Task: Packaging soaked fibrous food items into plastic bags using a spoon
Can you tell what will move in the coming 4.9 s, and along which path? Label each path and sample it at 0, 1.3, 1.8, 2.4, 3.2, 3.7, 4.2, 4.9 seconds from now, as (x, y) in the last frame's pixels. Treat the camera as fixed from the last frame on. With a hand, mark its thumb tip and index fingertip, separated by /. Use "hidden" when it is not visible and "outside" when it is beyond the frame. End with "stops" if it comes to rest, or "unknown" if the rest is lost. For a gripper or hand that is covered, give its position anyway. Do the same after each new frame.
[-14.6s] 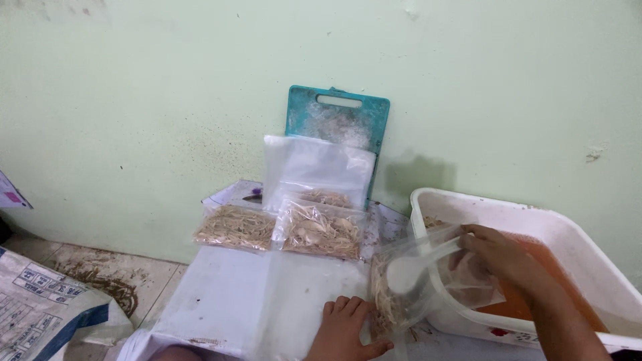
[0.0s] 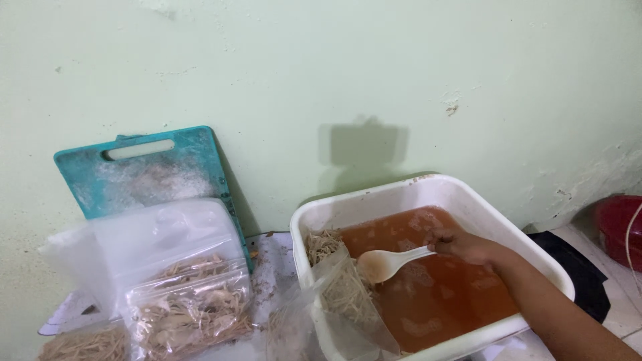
white plastic spoon: (394, 261) (406, 213) (412, 212) (399, 244) (410, 249) (416, 244) (426, 237) (433, 284)
right hand: (435, 248)/(427, 250) (455, 213)/(447, 215) (457, 218)/(452, 211) (440, 266)/(441, 246) (448, 276)/(454, 257) (462, 284)/(460, 258) (462, 271)/(465, 254) (498, 345)/(501, 312)

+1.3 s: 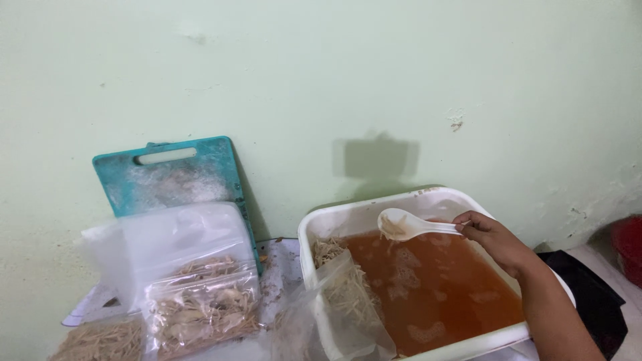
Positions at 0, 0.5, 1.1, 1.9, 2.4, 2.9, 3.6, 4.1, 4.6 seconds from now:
white plastic spoon: (414, 227) (420, 226) (406, 255) (416, 259) (421, 254) (431, 248) (433, 287) (393, 329) (318, 357)
right hand: (462, 228)/(454, 230) (464, 233)/(460, 226) (446, 278)/(447, 259) (453, 286)/(459, 269) (464, 294)/(464, 269) (465, 282)/(469, 266) (491, 346)/(495, 315) outside/(451, 334) outside/(356, 328)

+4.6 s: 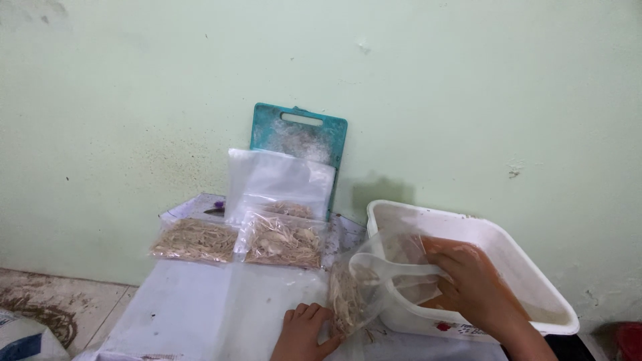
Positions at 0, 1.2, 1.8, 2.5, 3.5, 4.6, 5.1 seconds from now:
white plastic spoon: (391, 270) (385, 271) (395, 272) (400, 259) (388, 246) (420, 283) (420, 279)
left hand: (342, 339)/(333, 319) (341, 337)/(333, 316) (342, 338)/(334, 317) (344, 337)/(336, 319) (344, 336)/(335, 314) (339, 328)/(333, 324) (401, 330)/(383, 305)
right hand: (446, 286)/(425, 257) (445, 279)/(414, 259) (450, 272)/(433, 265) (449, 237)/(431, 242) (410, 215)/(402, 222) (440, 325)/(435, 306) outside/(445, 357)

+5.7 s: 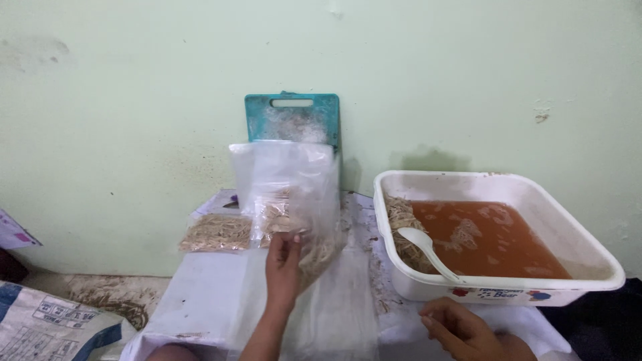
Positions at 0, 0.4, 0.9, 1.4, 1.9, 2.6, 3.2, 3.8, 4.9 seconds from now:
open clear plastic bag of fibrous food: (306, 229) (316, 245) (333, 243) (339, 249) (342, 266) (338, 275) (338, 277) (334, 279) (325, 273)
left hand: (297, 239)/(302, 239) (263, 238)/(265, 244) (280, 240)/(282, 245) (307, 323)/(309, 299) (312, 327)/(315, 309) (318, 326)/(318, 303) (314, 325)/(319, 302) (307, 319)/(315, 309) (291, 292)/(306, 292)
right hand: (430, 327)/(422, 318) (350, 296)/(359, 254) (350, 313)/(348, 274) (354, 313)/(351, 288) (348, 334)/(342, 301) (353, 332)/(344, 316) (346, 311)/(346, 295) (353, 308)/(344, 304) (356, 288)/(346, 286)

